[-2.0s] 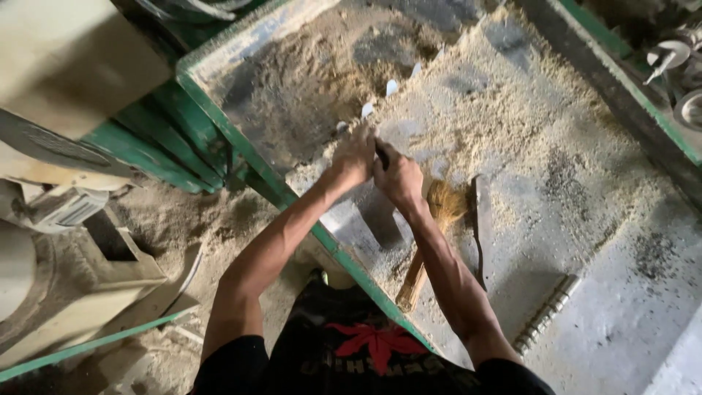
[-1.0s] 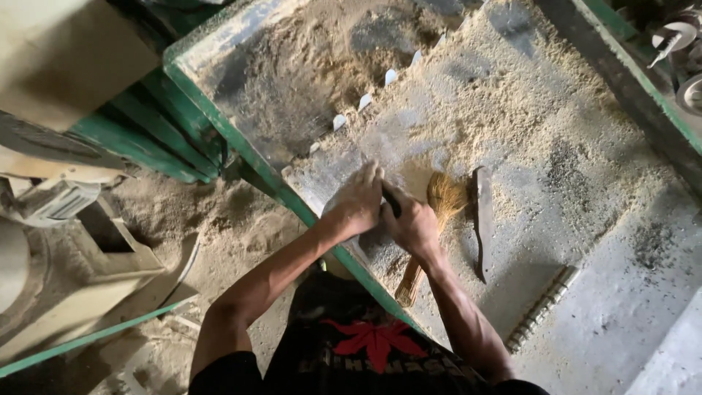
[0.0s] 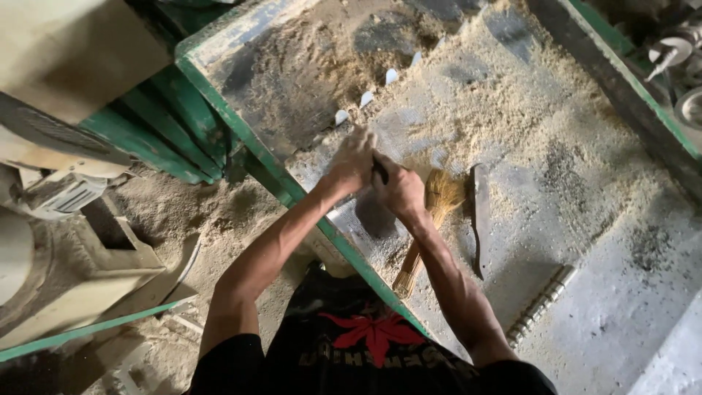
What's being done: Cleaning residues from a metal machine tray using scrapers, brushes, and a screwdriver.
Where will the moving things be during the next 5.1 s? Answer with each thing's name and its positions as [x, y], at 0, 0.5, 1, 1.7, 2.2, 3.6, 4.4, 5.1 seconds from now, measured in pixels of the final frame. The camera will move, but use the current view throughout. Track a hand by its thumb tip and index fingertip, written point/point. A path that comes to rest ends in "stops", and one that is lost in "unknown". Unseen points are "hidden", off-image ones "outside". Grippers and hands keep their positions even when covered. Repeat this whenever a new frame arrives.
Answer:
black and yellow screwdriver: [376, 166] [377, 176] [378, 187] [381, 202] [369, 175] [358, 175] [360, 202] [359, 190]
left hand: [379, 162]/[372, 133] [374, 176]/[373, 166] [365, 204]/[366, 163] [377, 198]/[379, 177] [368, 182]/[367, 159] [357, 187]/[358, 188] [364, 228]/[374, 197] [359, 207]/[366, 184]
right hand: [376, 168]/[374, 152] [378, 182]/[376, 163] [376, 195]/[377, 176] [378, 201]/[379, 199] [364, 179]/[366, 165] [355, 177]/[357, 177] [352, 205]/[356, 202] [356, 189]/[358, 195]

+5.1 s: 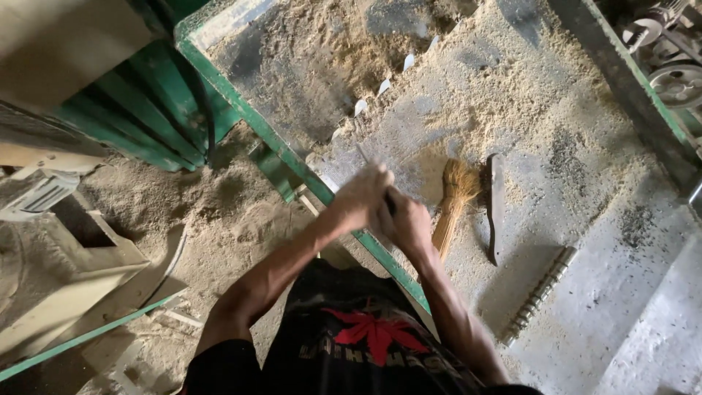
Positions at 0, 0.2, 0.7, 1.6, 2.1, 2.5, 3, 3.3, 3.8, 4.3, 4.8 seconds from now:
black and yellow screwdriver: [385, 194] [379, 151] [381, 191] [378, 174] [382, 189] [376, 192] [363, 160] [377, 207] [375, 189] [371, 149] [374, 184]
left hand: [385, 211]/[392, 187] [382, 157]/[384, 141] [384, 203]/[387, 175] [371, 171]/[371, 155] [376, 195]/[380, 174] [375, 199]/[378, 182] [364, 158]/[361, 145] [376, 211]/[379, 193] [372, 187]/[377, 167] [369, 162]/[371, 153] [364, 185]/[370, 164]
right hand: [384, 194]/[383, 199] [376, 151]/[378, 144] [380, 192]/[381, 197] [376, 178]/[374, 176] [380, 193]/[382, 189] [374, 198]/[374, 200] [359, 161]/[361, 152] [377, 206]/[376, 211] [374, 190]/[373, 193] [369, 156]/[368, 159] [371, 181]/[372, 188]

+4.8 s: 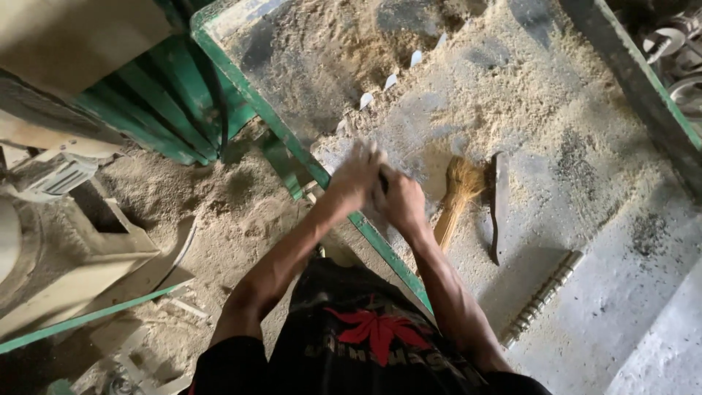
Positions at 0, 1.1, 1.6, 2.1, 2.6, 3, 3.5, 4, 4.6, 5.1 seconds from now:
black and yellow screwdriver: [381, 176] [390, 185] [388, 169] [388, 150] [388, 188] [384, 202] [388, 199] [392, 206] [377, 199] [384, 196]
left hand: [370, 176]/[378, 156] [379, 194]/[391, 165] [379, 171]/[387, 154] [381, 153]/[387, 131] [381, 197]/[384, 164] [377, 206]/[376, 184] [377, 212]/[378, 177] [384, 217]/[386, 183] [372, 208]/[373, 177] [375, 214]/[378, 175]
right hand: [378, 171]/[378, 179] [390, 184]/[387, 191] [385, 169]/[383, 177] [386, 148]/[383, 153] [384, 189]/[383, 195] [381, 204]/[380, 207] [382, 201]/[379, 197] [388, 209]/[386, 212] [373, 201]/[370, 208] [380, 202]/[378, 202]

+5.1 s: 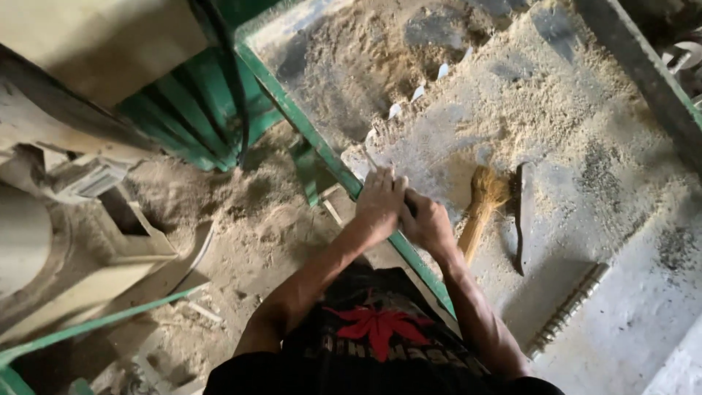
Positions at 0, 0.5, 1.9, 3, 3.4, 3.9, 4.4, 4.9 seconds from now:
black and yellow screwdriver: [404, 195] [407, 190] [417, 193] [427, 216] [411, 194] [411, 187] [427, 214] [421, 203]
left hand: [395, 213]/[398, 176] [401, 209]/[402, 166] [411, 207]/[407, 174] [423, 227]/[421, 192] [406, 196]/[406, 174] [418, 181]/[408, 170] [425, 229]/[423, 191] [410, 209]/[415, 180]
right hand: [401, 201]/[399, 201] [406, 193]/[401, 190] [416, 195]/[410, 185] [428, 217]/[421, 214] [410, 196]/[406, 199] [409, 187]/[404, 189] [429, 216]/[422, 210] [422, 204]/[417, 207]

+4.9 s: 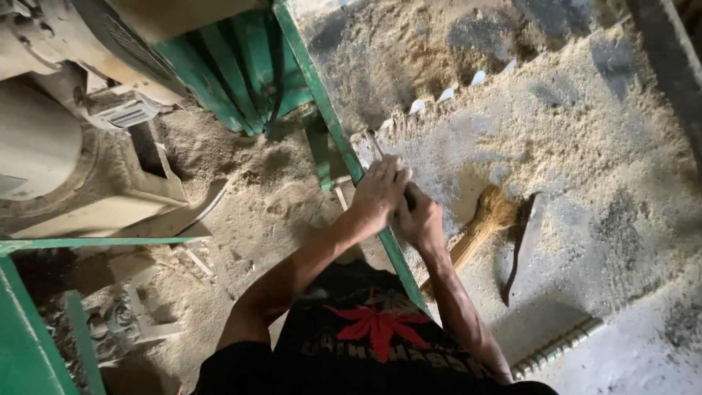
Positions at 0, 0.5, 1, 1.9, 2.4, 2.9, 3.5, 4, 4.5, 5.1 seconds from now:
black and yellow screwdriver: [404, 190] [404, 188] [407, 198] [401, 169] [397, 173] [405, 210] [400, 209] [408, 220] [401, 213] [387, 186]
left hand: [392, 195]/[404, 167] [396, 198]/[403, 165] [396, 212]/[408, 180] [395, 172]/[401, 152] [393, 178]/[395, 160] [399, 218]/[398, 194] [403, 220]/[399, 186] [403, 233]/[401, 192] [400, 206]/[393, 189] [381, 180]/[386, 165]
right hand: [402, 190]/[399, 193] [402, 189]/[399, 192] [405, 199]/[401, 194] [402, 172]/[398, 176] [393, 177]/[391, 183] [402, 212]/[398, 211] [400, 210]/[396, 211] [407, 220]/[403, 216] [400, 216]/[395, 212] [385, 189]/[380, 182]

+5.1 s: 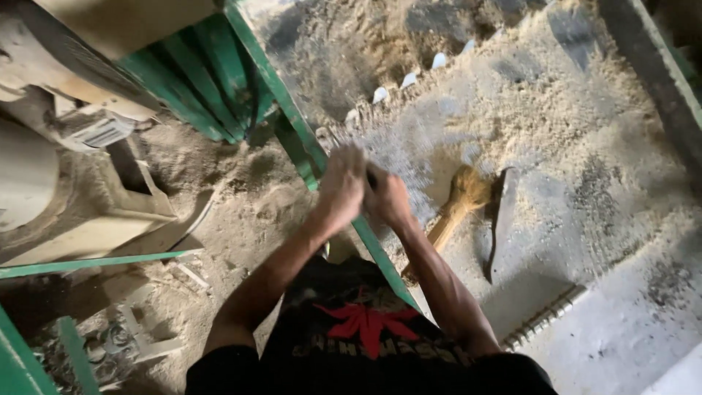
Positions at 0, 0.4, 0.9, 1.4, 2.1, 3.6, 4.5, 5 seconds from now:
black and yellow screwdriver: [366, 174] [367, 172] [390, 178] [390, 188] [407, 178] stops
straw hand brush: [450, 219] [450, 219] [450, 219] [450, 219] [428, 218] [394, 126] [369, 141] [416, 141]
left hand: [361, 170]/[364, 155] [359, 197]/[371, 151] [337, 112]/[342, 94] [337, 115]/[340, 100] [318, 119]/[303, 113] [318, 107]/[301, 107] stops
right hand: [365, 177]/[360, 171] [364, 182]/[367, 167] [384, 196]/[402, 177] [381, 217]/[402, 192] [418, 226]/[440, 225] [395, 135]/[393, 128] [374, 159]/[375, 146] [419, 155]/[418, 152]

